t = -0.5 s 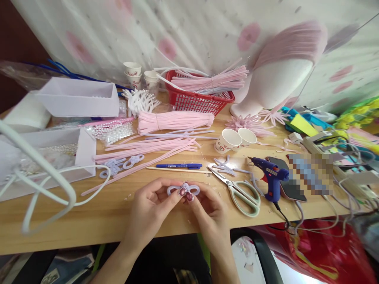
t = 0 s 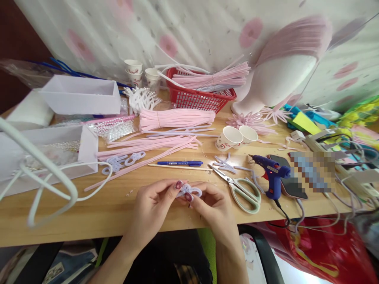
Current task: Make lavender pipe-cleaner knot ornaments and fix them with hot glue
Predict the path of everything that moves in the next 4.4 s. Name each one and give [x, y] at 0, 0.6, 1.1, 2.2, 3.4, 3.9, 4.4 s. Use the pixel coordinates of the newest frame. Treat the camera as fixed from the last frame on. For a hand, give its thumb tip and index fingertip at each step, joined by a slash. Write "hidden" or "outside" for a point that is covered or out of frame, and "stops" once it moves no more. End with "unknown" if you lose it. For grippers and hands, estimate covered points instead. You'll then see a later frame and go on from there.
lavender pipe-cleaner knot with two loops: [188, 190] [190, 189] [190, 193] [187, 185] [186, 190] [187, 204] [187, 207]
left hand: [182, 181]/[185, 184] [186, 191]/[182, 191] [188, 193]/[187, 189] [191, 197]/[187, 200] [190, 196]/[189, 195] [184, 208]/[193, 196] [183, 212]/[189, 202]
right hand: [186, 195]/[189, 199] [189, 196]/[189, 198] [195, 194]/[186, 206] [192, 185]/[182, 198] [190, 192]/[180, 199] [193, 202]/[191, 219] [194, 206]/[188, 218]

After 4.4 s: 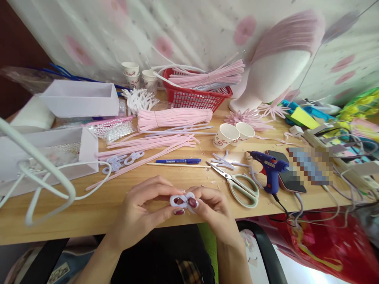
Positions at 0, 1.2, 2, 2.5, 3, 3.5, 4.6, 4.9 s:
lavender pipe-cleaner knot with two loops: [184, 201] [174, 191] [176, 204] [177, 192] [177, 207] [184, 189] [181, 182] [180, 184]
small lavender pipe-cleaner knot: [134, 158] [134, 158] [134, 158] [134, 158] [134, 158] [134, 158] [181, 179] [179, 182]
left hand: [181, 206]/[186, 196] [175, 183]/[176, 192] [179, 195]/[180, 201] [176, 190]/[174, 186] [177, 210]/[177, 203] [116, 163]/[119, 161] [176, 184]/[175, 184] [176, 186]/[175, 187]
right hand: [190, 199]/[185, 212] [182, 199]/[177, 189] [174, 213]/[179, 203] [180, 192]/[181, 194] [179, 205]/[179, 207] [187, 190]/[189, 199] [183, 185]/[183, 194] [180, 185]/[181, 193]

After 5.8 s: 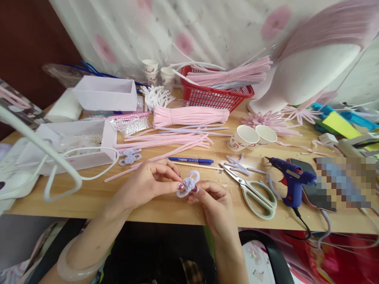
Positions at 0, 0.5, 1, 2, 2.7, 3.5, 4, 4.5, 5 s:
lavender pipe-cleaner knot with two loops: [189, 185] [196, 179] [190, 191] [193, 184] [188, 181] [189, 181] [193, 182] stops
small lavender pipe-cleaner knot: [188, 184] [156, 148] [160, 152] stops
blue hot glue gun: [294, 176] [294, 176] [294, 176] [294, 176] [294, 176] [301, 172] [249, 224] [245, 225] [244, 225]
left hand: [184, 187]/[184, 188] [149, 149]/[151, 146] [192, 188]/[197, 181] [191, 188]/[192, 187] [185, 185]/[183, 186] [187, 183]/[186, 186] [189, 185]/[188, 188] stops
right hand: [192, 187]/[191, 194] [201, 180]/[200, 187] [191, 196]/[195, 198] [196, 185]/[196, 192] [218, 189]/[215, 189] [284, 178]/[289, 189] [234, 240]/[224, 228] [227, 242]/[232, 239] [228, 240]/[224, 227]

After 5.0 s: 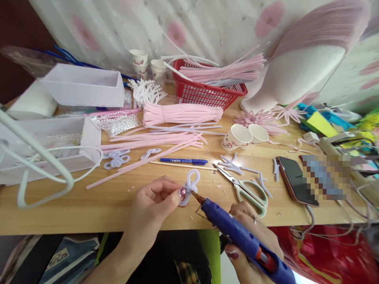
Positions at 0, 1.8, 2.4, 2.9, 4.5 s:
blue hot glue gun: [244, 237] [253, 240] [252, 242] [245, 242] hidden
left hand: [186, 191]/[184, 194] [189, 195]/[189, 200] [189, 195]/[190, 201] [187, 193]/[187, 197] [189, 195]/[191, 202]
right hand: [225, 250]/[220, 233] [236, 246]/[227, 240] [227, 243]/[231, 249] [224, 244]/[223, 240] unknown

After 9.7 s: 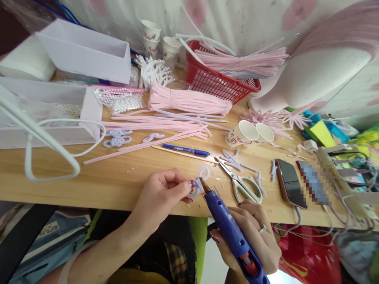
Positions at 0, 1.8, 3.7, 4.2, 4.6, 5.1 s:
lavender pipe-cleaner knot with two loops: [198, 183] [192, 182] [200, 188] [193, 173] [194, 174] [201, 181]
blue hot glue gun: [233, 235] [255, 242] [284, 168] stops
left hand: [195, 184]/[194, 193] [187, 183]/[185, 191] [194, 186]/[185, 198] [188, 175]/[185, 182] [190, 175]/[185, 182] [195, 178]/[189, 189]
right hand: [213, 225]/[221, 219] [266, 276]/[219, 247] [230, 167]/[214, 176] unknown

